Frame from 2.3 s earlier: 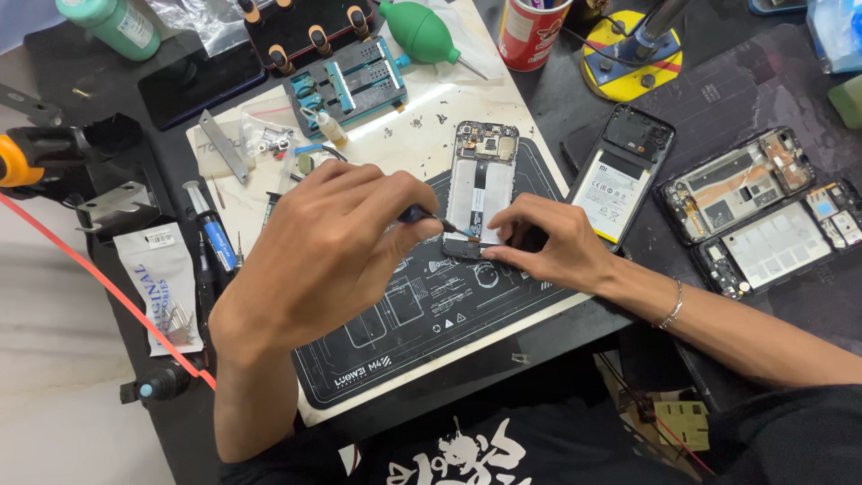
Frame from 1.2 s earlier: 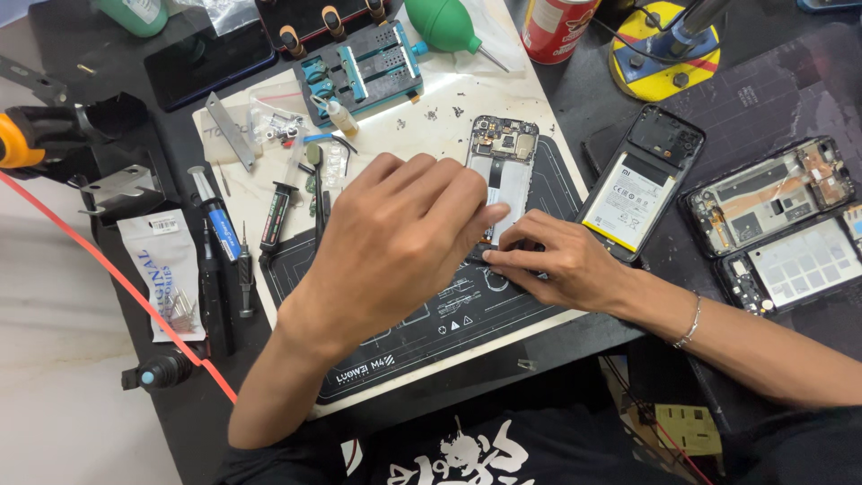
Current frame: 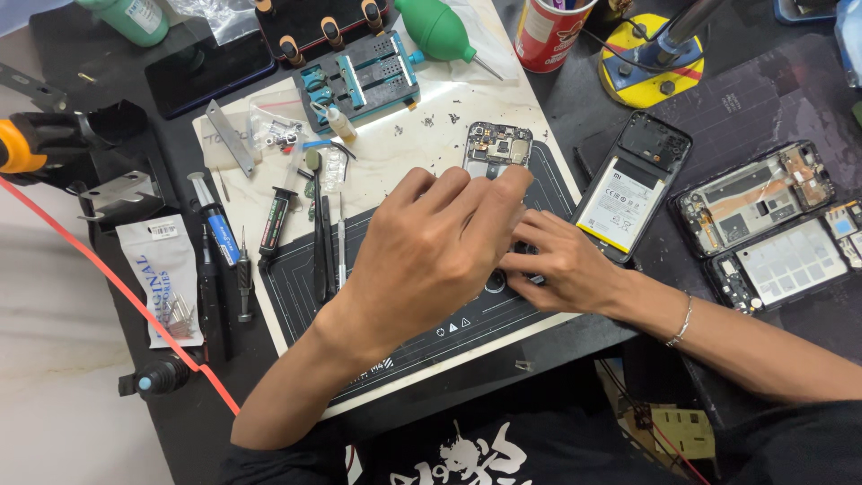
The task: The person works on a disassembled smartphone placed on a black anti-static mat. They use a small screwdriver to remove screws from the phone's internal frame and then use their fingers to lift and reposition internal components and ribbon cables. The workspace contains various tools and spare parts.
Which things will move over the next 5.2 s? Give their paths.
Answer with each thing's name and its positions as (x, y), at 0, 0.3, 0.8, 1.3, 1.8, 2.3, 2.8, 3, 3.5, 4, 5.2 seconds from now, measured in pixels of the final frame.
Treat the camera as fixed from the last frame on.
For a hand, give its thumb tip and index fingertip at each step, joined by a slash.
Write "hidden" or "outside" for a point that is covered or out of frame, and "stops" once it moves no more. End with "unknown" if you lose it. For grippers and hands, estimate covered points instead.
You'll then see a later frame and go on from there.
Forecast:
left hand: (503, 206)/(521, 164) (507, 216)/(512, 166) (504, 198)/(504, 158) (504, 222)/(506, 165) (513, 218)/(507, 178) (502, 221)/(516, 178) (503, 227)/(520, 177) (513, 234)/(527, 180) (501, 228)/(513, 179) (510, 241)/(525, 193) (503, 233)/(518, 175)

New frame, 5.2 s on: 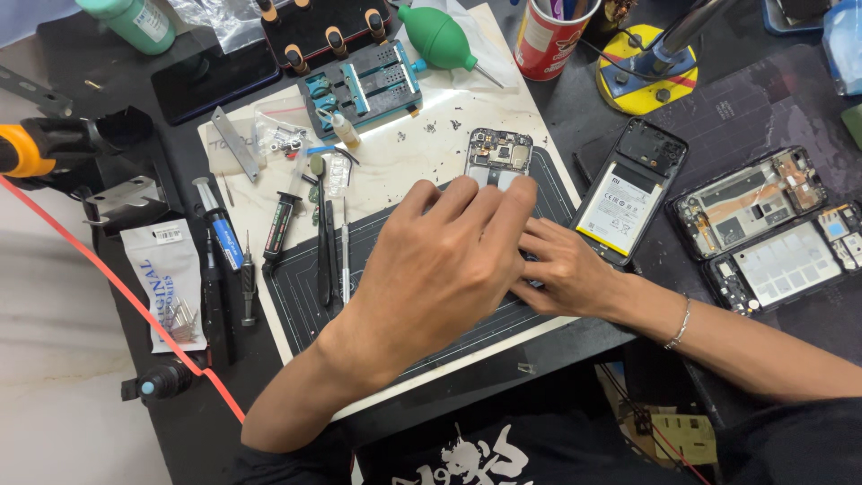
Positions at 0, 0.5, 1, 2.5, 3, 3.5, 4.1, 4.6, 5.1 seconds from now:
opened smartphone frame with silver battery bay: (498, 164) (497, 168) (499, 162) (496, 168) (497, 167) (494, 180) stops
left hand: (503, 235)/(518, 178) (508, 238)/(527, 183) (509, 223)/(510, 192) (500, 246)/(520, 190) (502, 251)/(518, 185) (497, 248)/(508, 203) (491, 256)/(516, 201) (495, 256)/(529, 195) (477, 251)/(516, 182)

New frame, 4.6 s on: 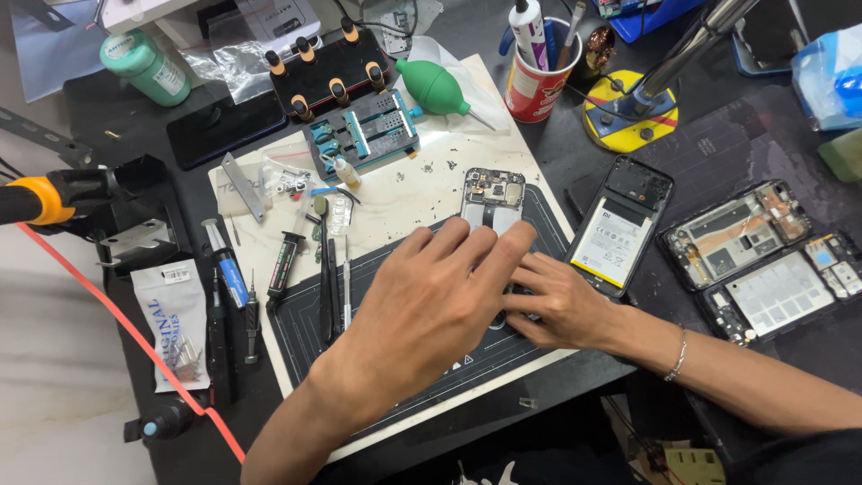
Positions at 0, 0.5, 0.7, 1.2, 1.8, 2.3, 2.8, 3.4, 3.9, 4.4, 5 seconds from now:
small black screwdriver with blue band: hidden hidden hidden (415, 189) (429, 180) (427, 202) (440, 233) (445, 232) (453, 246) (460, 250) (443, 243)
opened smartphone frame with silver battery bay: (492, 207) (493, 206) (496, 231) stops
left hand: (490, 283)/(520, 226) (473, 279)/(507, 214) (466, 256)/(490, 208) (401, 191)/(392, 186) (420, 184)/(413, 178) (406, 190)/(395, 194) (414, 216)/(406, 217) (420, 216)/(410, 218) (436, 226)/(422, 233) (445, 230)/(428, 237) (425, 223)/(409, 230)
right hand: (511, 316)/(499, 304) (512, 314)/(488, 298) (511, 311)/(484, 293) (516, 293)/(496, 281) (502, 252)/(496, 212) (503, 251)/(510, 206) (505, 259)/(496, 245) (508, 257)/(501, 250) (522, 244)/(518, 237) (524, 242)/(519, 235) (521, 272)/(515, 261)

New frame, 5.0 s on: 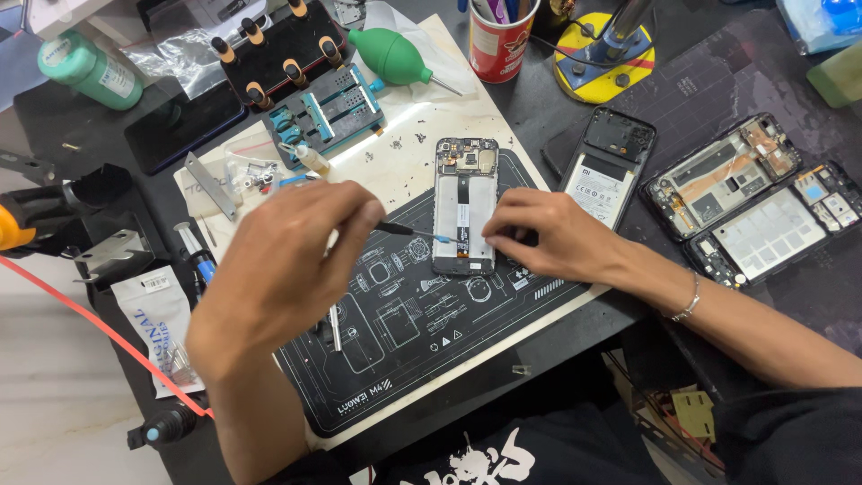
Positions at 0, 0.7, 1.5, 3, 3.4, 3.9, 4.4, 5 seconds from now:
small black screwdriver with blue band: (399, 229) (367, 225) (369, 227) (382, 230) (387, 240) (400, 243) stops
left hand: (376, 210)/(363, 219) (335, 207)/(322, 212) (339, 212)/(327, 217) (351, 225)/(341, 221) (356, 231)/(346, 227) (374, 229)/(363, 231) (377, 233)/(363, 234) (380, 235)/(370, 231)
right hand: (495, 247)/(488, 236) (514, 260)/(479, 247) (513, 199)/(515, 181) (481, 251)/(478, 246) stops

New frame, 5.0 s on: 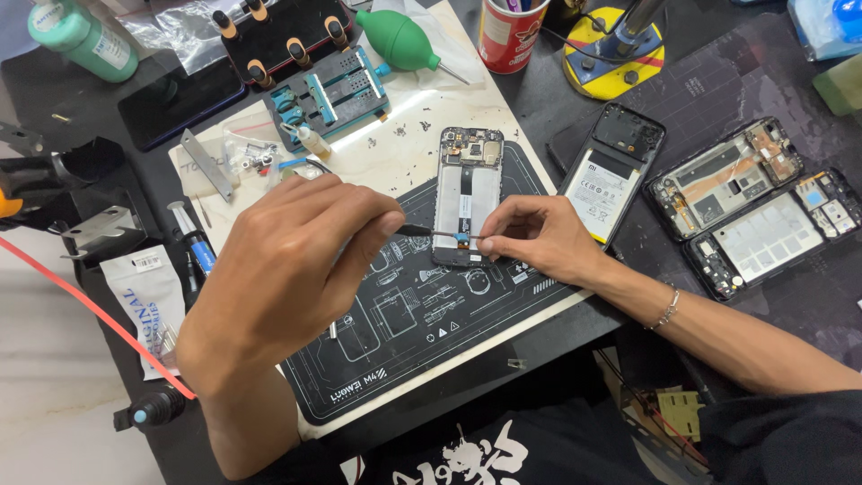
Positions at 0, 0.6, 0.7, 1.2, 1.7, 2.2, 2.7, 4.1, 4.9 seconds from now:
small black screwdriver with blue band: (418, 230) (415, 234) (410, 241) (411, 250) (414, 253) (414, 251) (411, 248) hidden hidden
opened smartphone frame with silver battery bay: (467, 197) (467, 197) (467, 197) (467, 197) (466, 197) (466, 196) (459, 192) (459, 179) (459, 177)
left hand: (393, 224)/(382, 221) (393, 228)/(378, 228) (392, 228)/(369, 234) (397, 237)/(377, 243) (400, 239)/(384, 241) (400, 238)/(382, 243) (398, 233)/(380, 239) (431, 244)/(452, 193) (443, 251)/(457, 195)
right hand: (485, 247)/(484, 237) (485, 254)/(476, 238) (487, 250)/(476, 228) (487, 258)/(472, 242) (489, 279)/(481, 246) (489, 277)/(477, 250) (483, 270)/(474, 244) (476, 268)/(474, 242) (477, 269)/(474, 243)

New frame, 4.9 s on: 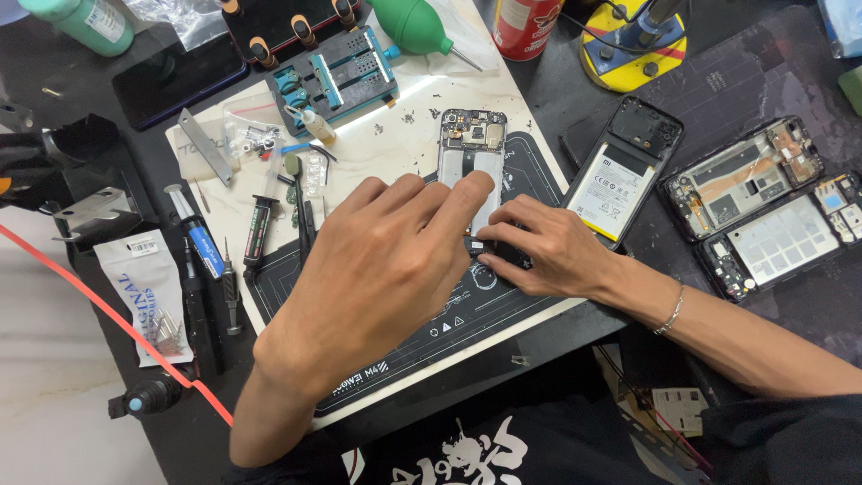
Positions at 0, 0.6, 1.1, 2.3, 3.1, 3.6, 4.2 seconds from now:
opened smartphone frame with silver battery bay: (470, 167) (470, 167) (470, 166) (469, 166) (468, 171) (467, 185) (472, 189)
left hand: (455, 243)/(473, 185) (462, 245)/(482, 178) (452, 254)/(482, 177) (447, 255)/(483, 196) (448, 233)/(471, 182) (425, 207)/(436, 160) (379, 192)/(384, 146)

